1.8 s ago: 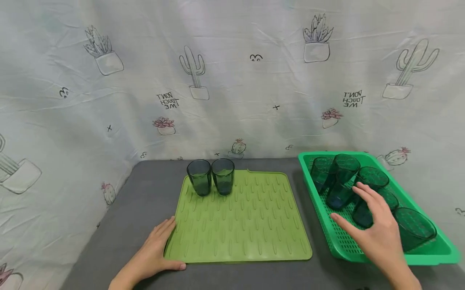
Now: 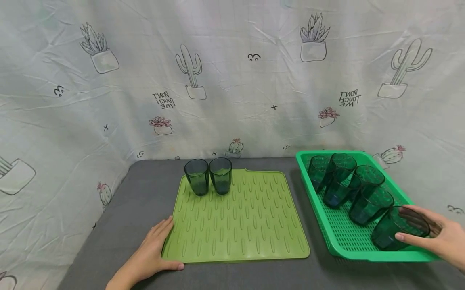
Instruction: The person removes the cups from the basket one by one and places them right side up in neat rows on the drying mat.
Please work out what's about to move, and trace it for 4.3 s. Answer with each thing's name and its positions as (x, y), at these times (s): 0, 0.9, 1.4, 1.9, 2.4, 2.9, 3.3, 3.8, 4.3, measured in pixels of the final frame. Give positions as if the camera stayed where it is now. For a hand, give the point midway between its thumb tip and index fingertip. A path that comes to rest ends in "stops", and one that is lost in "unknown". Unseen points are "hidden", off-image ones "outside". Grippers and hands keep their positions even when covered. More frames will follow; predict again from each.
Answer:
right hand: (399, 217) (397, 218) (397, 218) (396, 219) (396, 218) (399, 218) (399, 217) (394, 217) (387, 215)

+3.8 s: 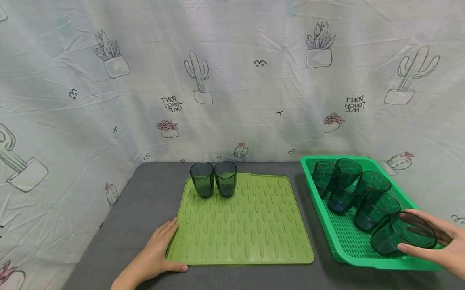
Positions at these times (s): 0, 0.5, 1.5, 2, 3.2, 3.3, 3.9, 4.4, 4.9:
dark green translucent cup: (402, 234) (396, 232) (380, 212) (349, 200) (264, 176) (260, 175) (252, 177) stops
right hand: (400, 223) (393, 222) (379, 205) (349, 195) (259, 167) (256, 167) (246, 169) stops

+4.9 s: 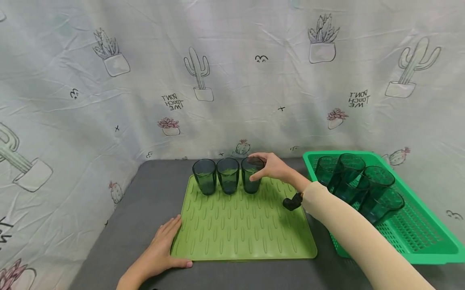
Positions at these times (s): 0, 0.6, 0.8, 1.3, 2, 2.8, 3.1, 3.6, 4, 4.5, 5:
dark green translucent cup: (252, 175) (251, 175) (251, 175) (254, 181) stops
right hand: (247, 168) (246, 168) (246, 168) (249, 175) (249, 176) (249, 175) (250, 176) (268, 160) (304, 172) (336, 192) (370, 189)

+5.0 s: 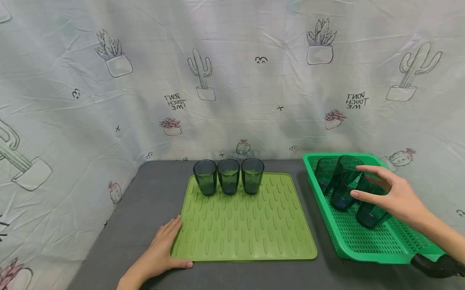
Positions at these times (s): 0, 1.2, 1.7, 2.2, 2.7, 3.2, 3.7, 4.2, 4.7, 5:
right hand: (357, 181) (385, 199) (382, 199) (379, 200) (380, 201) (379, 200) (379, 200) (379, 200) (380, 202) (389, 202)

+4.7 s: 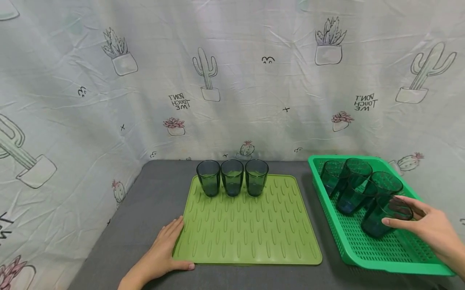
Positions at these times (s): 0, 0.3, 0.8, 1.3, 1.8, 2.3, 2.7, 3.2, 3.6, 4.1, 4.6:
dark green translucent cup: (387, 217) (394, 219) (399, 216) (393, 207) (375, 195) (342, 182) (310, 178) (289, 171) (283, 172) (282, 176) (280, 177)
right hand: (388, 207) (398, 207) (406, 205) (398, 196) (377, 186) (343, 173) (309, 169) (286, 163) (280, 164) (279, 168) (277, 170)

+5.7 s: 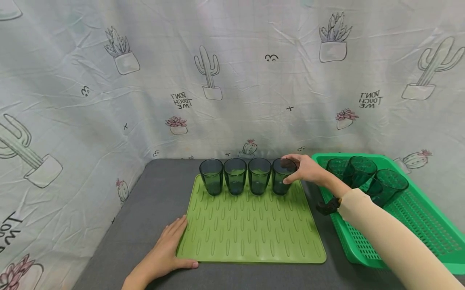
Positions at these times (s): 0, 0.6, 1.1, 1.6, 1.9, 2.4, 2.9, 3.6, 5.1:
right hand: (280, 170) (280, 171) (280, 171) (280, 171) (280, 171) (297, 156) (357, 150) (397, 170) (386, 185)

